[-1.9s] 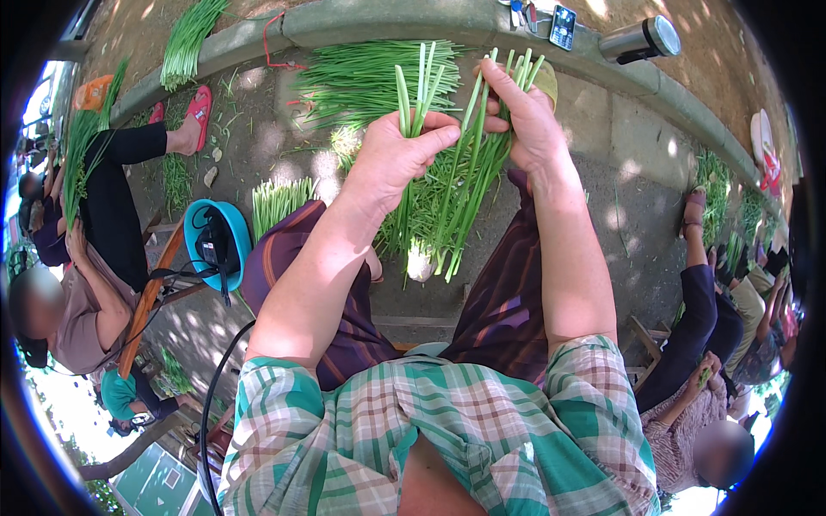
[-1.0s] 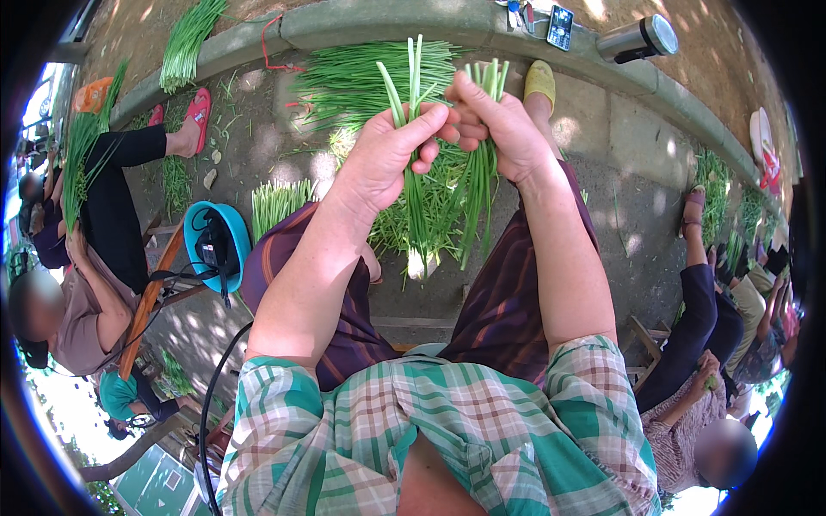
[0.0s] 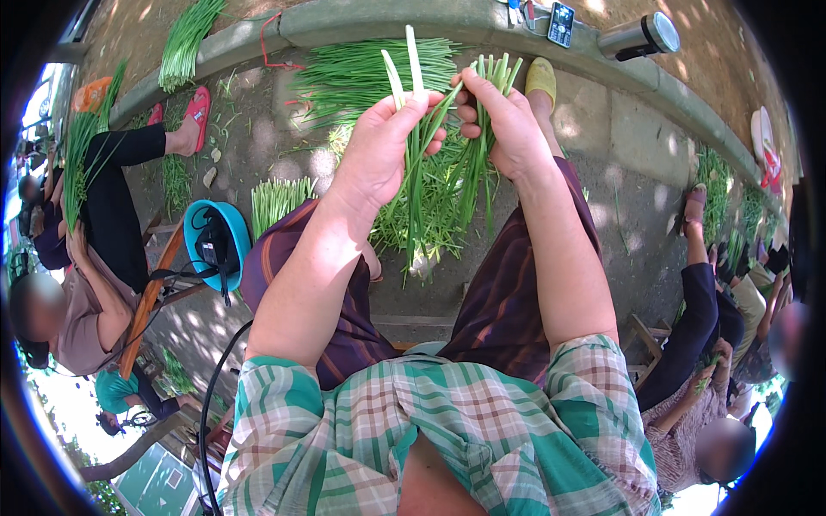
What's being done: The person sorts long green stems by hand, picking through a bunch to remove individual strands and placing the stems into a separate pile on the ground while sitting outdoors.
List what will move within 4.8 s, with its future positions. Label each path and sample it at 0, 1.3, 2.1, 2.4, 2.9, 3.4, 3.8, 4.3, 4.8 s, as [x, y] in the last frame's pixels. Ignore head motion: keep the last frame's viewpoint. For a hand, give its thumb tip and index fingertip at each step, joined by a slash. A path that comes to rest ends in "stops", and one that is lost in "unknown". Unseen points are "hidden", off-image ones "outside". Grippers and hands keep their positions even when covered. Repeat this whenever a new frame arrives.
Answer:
bunch of long green stems: [480, 144] [491, 139] [495, 131] [503, 125] [490, 144] [484, 143] [455, 162] [488, 135] [496, 117]
few long green stems: [413, 144] [415, 130] [423, 138] [399, 135] [426, 132] [426, 139] hidden hidden hidden
left hand: [420, 96]/[440, 98] [451, 123]/[454, 127] [461, 135]/[456, 132] [431, 109]/[432, 106] [460, 126]/[464, 136] [441, 121]/[455, 123] [442, 137]/[457, 134] [406, 89]/[411, 88] [409, 91]/[408, 82]
right hand: [469, 74]/[456, 87] [534, 66]/[523, 73] [542, 68]/[529, 76] [550, 59]/[538, 72] [469, 75]/[456, 91] [453, 89]/[443, 103] [425, 121]/[419, 118] [522, 58]/[502, 62] [543, 54]/[523, 57]

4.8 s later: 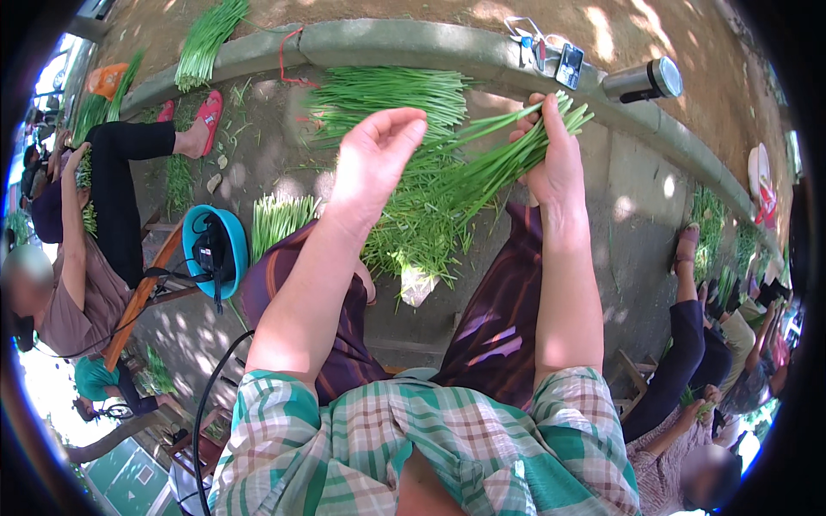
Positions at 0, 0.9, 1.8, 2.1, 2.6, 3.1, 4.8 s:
bunch of long green stems: [503, 157] [490, 175] [483, 194] [484, 196] [475, 187] [479, 177] [545, 154]
left hand: [425, 128]/[424, 118] [451, 153]/[450, 140] [454, 146]/[459, 158] [457, 156]/[461, 163] [456, 140]/[456, 135] [449, 130]/[451, 127] [399, 139]/[389, 136]
right hand: [553, 100]/[534, 101] [510, 108]/[492, 119] [505, 115]/[493, 128] [506, 114]/[496, 127] [511, 111]/[501, 119] [525, 116]/[506, 121] [585, 106]/[569, 111]

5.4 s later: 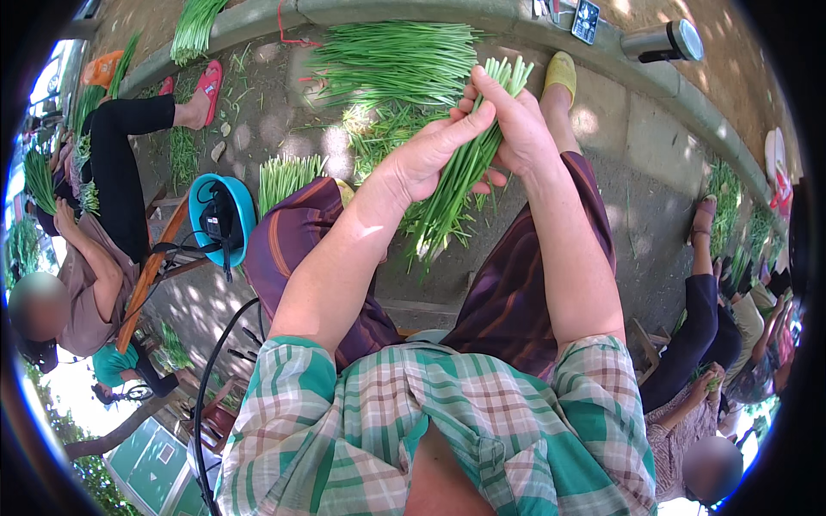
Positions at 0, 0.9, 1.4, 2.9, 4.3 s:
bunch of long green stems: [467, 155] [461, 166] [462, 164] [503, 147] [530, 122]
left hand: [486, 106]/[501, 136] [502, 146]/[499, 158] [482, 103]/[506, 141] [492, 119]/[504, 142] [482, 139]/[482, 132]
right hand: [481, 72]/[471, 88] [527, 51]/[491, 57] [498, 60]/[455, 83] [588, 69]/[581, 77] [589, 73]/[578, 78]

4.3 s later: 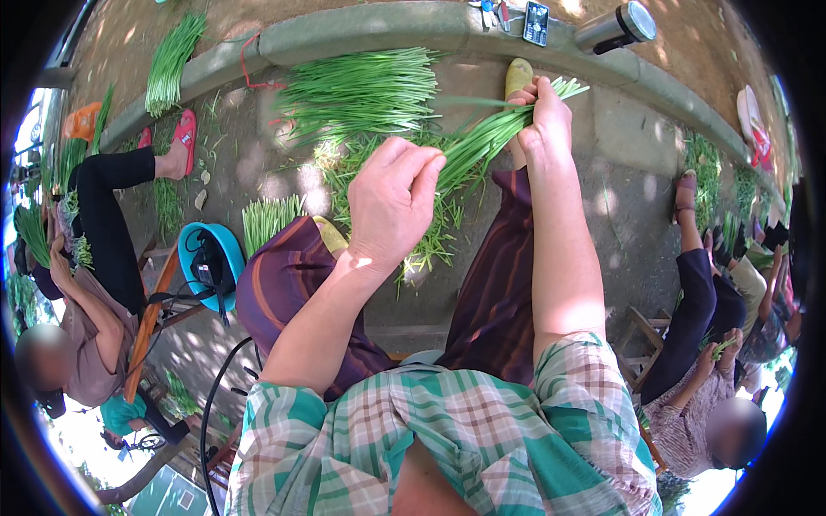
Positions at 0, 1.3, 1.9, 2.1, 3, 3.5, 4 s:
bunch of long green stems: [490, 135] [548, 132] [579, 181] [577, 180] [566, 177] [562, 173] [579, 179]
left hand: [437, 164]/[436, 158] [394, 189]/[388, 187] [414, 205]/[410, 202] [416, 188]/[411, 185] [470, 195]/[470, 192] [450, 153]/[448, 148] [365, 119]/[372, 119]
right hand: [541, 77]/[531, 84] [636, 114]/[634, 114] [660, 140]/[659, 135] [662, 138]/[660, 130] [651, 120]/[646, 112] [648, 118]/[646, 113] [666, 138]/[666, 134]

